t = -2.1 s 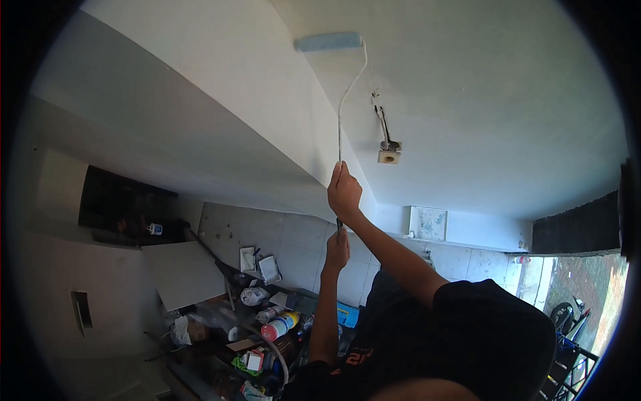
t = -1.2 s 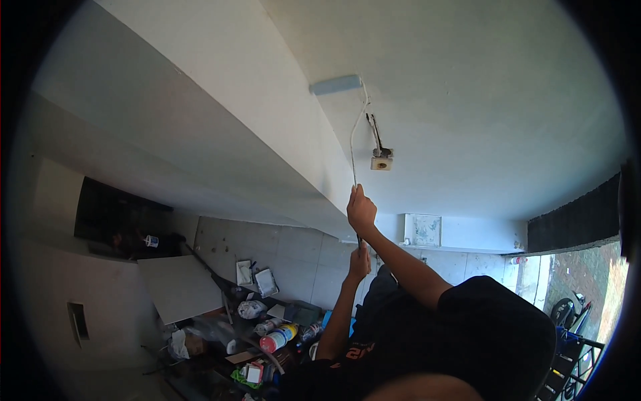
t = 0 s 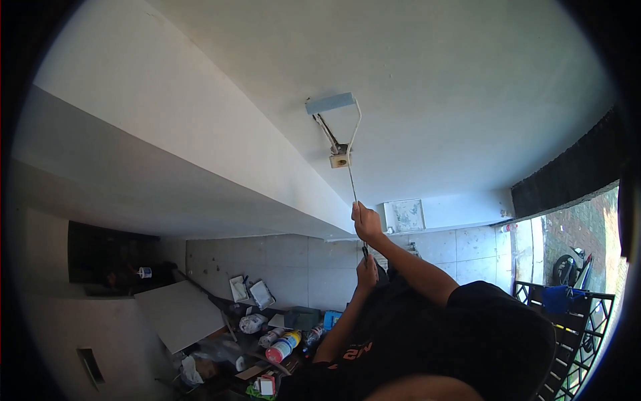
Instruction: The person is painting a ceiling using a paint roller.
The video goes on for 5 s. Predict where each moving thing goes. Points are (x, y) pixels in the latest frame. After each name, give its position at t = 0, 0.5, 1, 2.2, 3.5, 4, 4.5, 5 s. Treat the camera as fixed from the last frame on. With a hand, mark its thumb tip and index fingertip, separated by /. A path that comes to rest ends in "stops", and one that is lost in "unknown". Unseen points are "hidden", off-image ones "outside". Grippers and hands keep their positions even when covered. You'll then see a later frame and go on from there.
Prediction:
long-handled blue paint roller: (352, 180) (359, 181) (416, 166) (421, 166) (358, 169) (349, 169) (359, 172) (370, 154)
left hand: (369, 254)/(373, 267) (376, 251)/(379, 263) (307, 111)/(301, 111) (313, 126)/(313, 125) (316, 264)/(314, 266) (358, 243)/(370, 239) (376, 255)/(387, 259) (343, 214)/(350, 211)
right hand: (354, 205)/(355, 213) (362, 200)/(362, 210) (417, 185)/(412, 201) (421, 184)/(417, 200) (356, 191)/(355, 199) (349, 188)/(347, 192) (362, 178)/(357, 190) (377, 162)/(369, 177)

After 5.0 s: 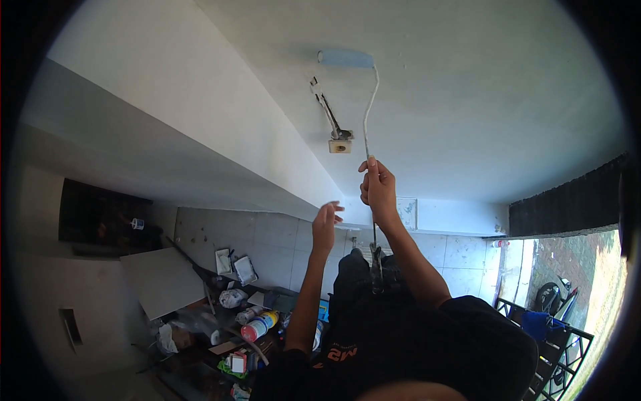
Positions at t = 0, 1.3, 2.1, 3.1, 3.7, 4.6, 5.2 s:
long-handled blue paint roller: (367, 148) (402, 145) (400, 145) (320, 152) (303, 153) (306, 163) (354, 157)
left hand: (330, 206)/(338, 203) (316, 93)/(306, 97) (315, 92)/(303, 86) (347, 276)/(347, 288) (315, 257)/(316, 265) (311, 262)/(310, 270) (308, 193)/(315, 191)
right hand: (372, 158)/(362, 172) (405, 155)/(394, 167) (405, 155)/(394, 167) (324, 166)/(310, 177) (298, 161)/(291, 171) (302, 171)/(300, 183) (359, 172)/(350, 177)

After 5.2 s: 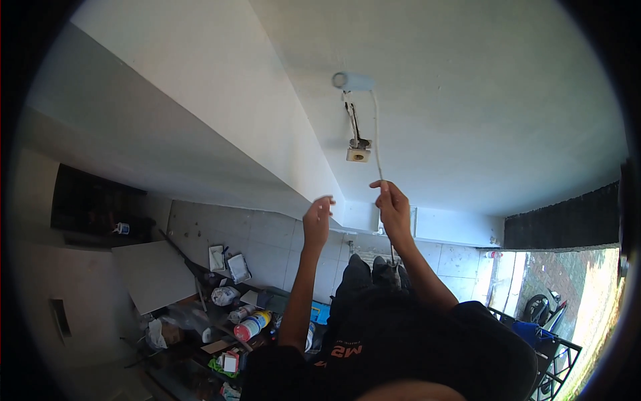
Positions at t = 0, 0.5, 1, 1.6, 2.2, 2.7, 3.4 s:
long-handled blue paint roller: (380, 168) (422, 177) (333, 161) (331, 156) (345, 161) (389, 107) (437, 144)
left hand: (327, 199)/(331, 197) (325, 104)/(313, 102) (339, 241)/(353, 240) (341, 231)/(351, 235) (336, 255)/(358, 270) (344, 245)/(366, 242) (391, 89)/(411, 109)
right hand: (384, 184)/(373, 188) (421, 193)/(405, 199) (336, 171)/(332, 178) (332, 160)/(328, 170) (341, 177)/(337, 164) (379, 164)/(384, 131) (490, 255)/(500, 241)

